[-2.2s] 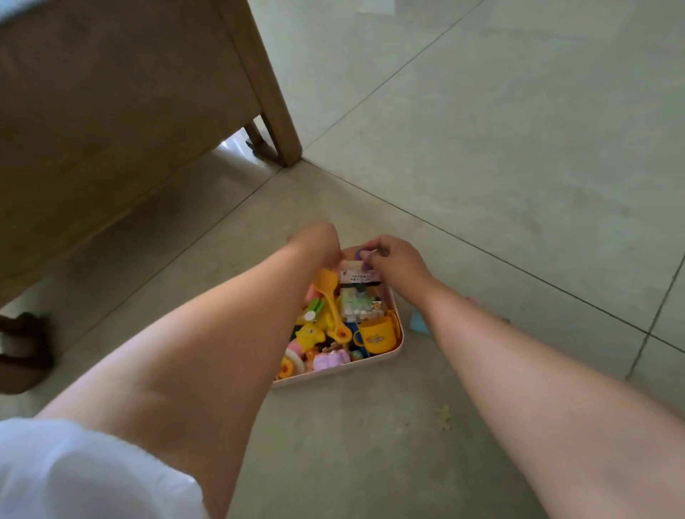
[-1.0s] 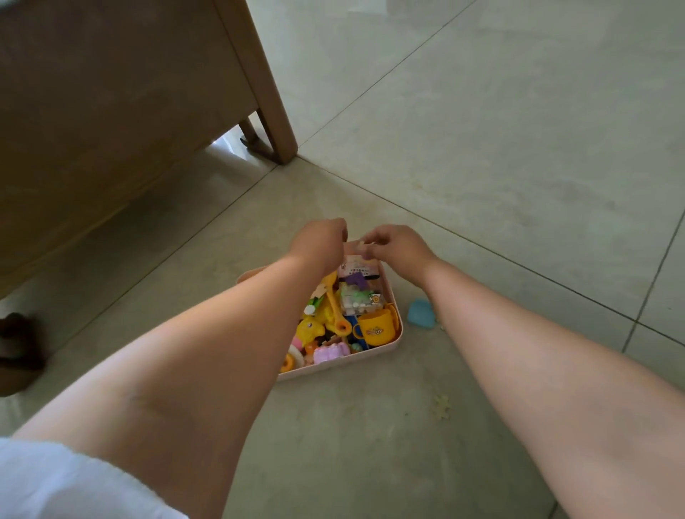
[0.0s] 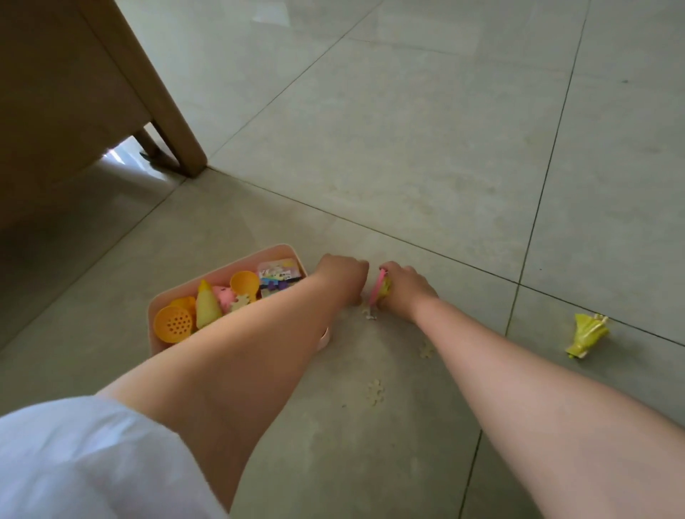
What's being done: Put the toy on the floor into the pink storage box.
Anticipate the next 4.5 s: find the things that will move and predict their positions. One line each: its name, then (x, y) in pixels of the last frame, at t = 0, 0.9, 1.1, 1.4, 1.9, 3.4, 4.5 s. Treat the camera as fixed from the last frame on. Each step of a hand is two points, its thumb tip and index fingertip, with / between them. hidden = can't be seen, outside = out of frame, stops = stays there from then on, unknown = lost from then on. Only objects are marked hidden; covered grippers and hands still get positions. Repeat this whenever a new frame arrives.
yellow and pink toy cake: (380, 287) (200, 317) (204, 308) (210, 327) (190, 367) (208, 361) (208, 361)
yellow dress doll: (586, 334) (586, 334) (586, 334) (586, 334) (586, 334) (586, 334) (445, 264)
left hand: (360, 290)/(360, 269) (197, 356)/(176, 350) (174, 336)/(184, 324) (218, 345)/(219, 312) (186, 344)/(181, 358) (404, 280)/(406, 269) (428, 261)/(432, 245)
right hand: (372, 301)/(381, 269) (180, 326)/(203, 306) (183, 314)/(210, 312) (197, 296)/(210, 322) (174, 329)/(204, 348) (419, 286)/(408, 279) (442, 274)/(441, 253)

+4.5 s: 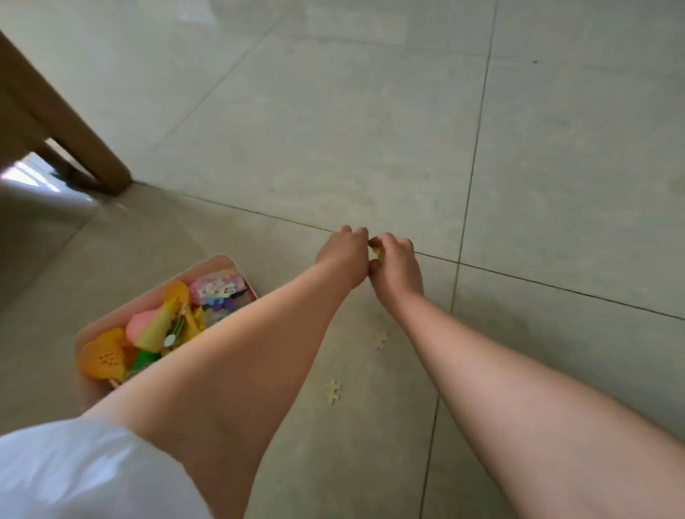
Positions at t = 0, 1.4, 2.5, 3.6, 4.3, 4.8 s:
yellow dress doll: (378, 253) (180, 328) stops
green patterned puzzle piece: hidden (316, 310) (383, 296) (203, 331) hidden hidden
pale puzzle piece: (334, 391) (334, 391) (334, 391) (334, 391) (334, 391) (296, 355)
left hand: (362, 252)/(365, 235) (294, 292)/(299, 278) (370, 339)/(372, 323) (193, 359)/(190, 372) (302, 406)/(292, 384) (293, 374)/(288, 352)
right hand: (377, 263)/(374, 242) (331, 304)/(320, 292) (373, 296)/(372, 295) (207, 330)/(215, 332) (311, 382)/(313, 369) (293, 358)/(301, 348)

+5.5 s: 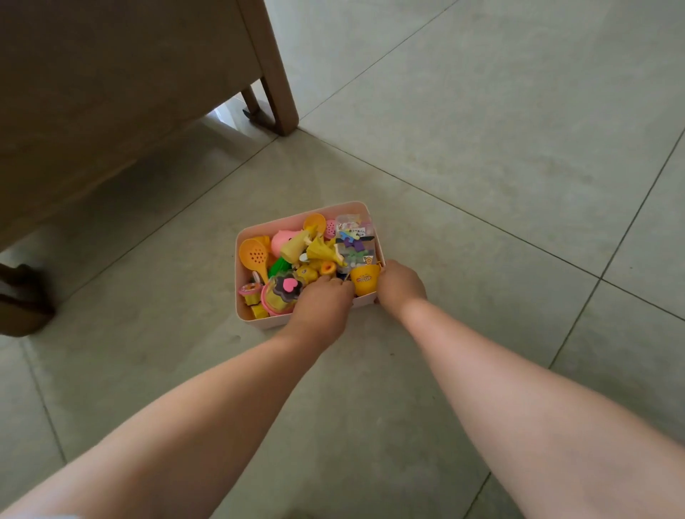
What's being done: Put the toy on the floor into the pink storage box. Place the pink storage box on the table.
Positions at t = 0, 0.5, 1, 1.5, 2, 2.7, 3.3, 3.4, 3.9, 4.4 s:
pink storage box: (309, 263) (267, 285) (297, 262) (297, 261) (297, 248) (255, 138) outside outside outside outside
left hand: (344, 295)/(346, 290) (310, 306)/(308, 300) (228, 236)/(234, 245) (250, 298)/(236, 300) (227, 277)/(239, 279) (139, 163)/(172, 178) outside outside outside outside
right hand: (386, 274)/(384, 273) (347, 284)/(346, 280) (374, 262)/(377, 257) (365, 241)/(363, 263) (368, 228)/(365, 255) (354, 107)/(341, 157) outside outside outside outside

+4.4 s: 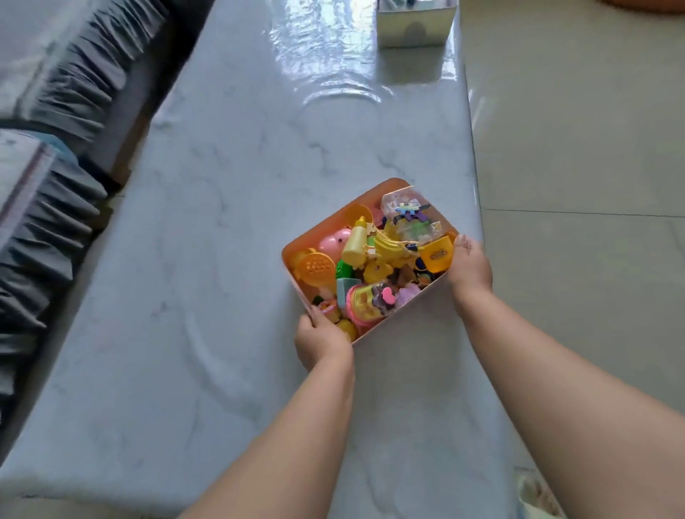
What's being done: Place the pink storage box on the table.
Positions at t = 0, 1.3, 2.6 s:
pink storage box: (369, 260) (414, 84) (414, 65)
left hand: (305, 308)/(319, 313) (418, 122)/(396, 124) (418, 97)/(401, 99)
right hand: (466, 235)/(457, 241) (444, 72)/(448, 78) (434, 9)/(444, 21)

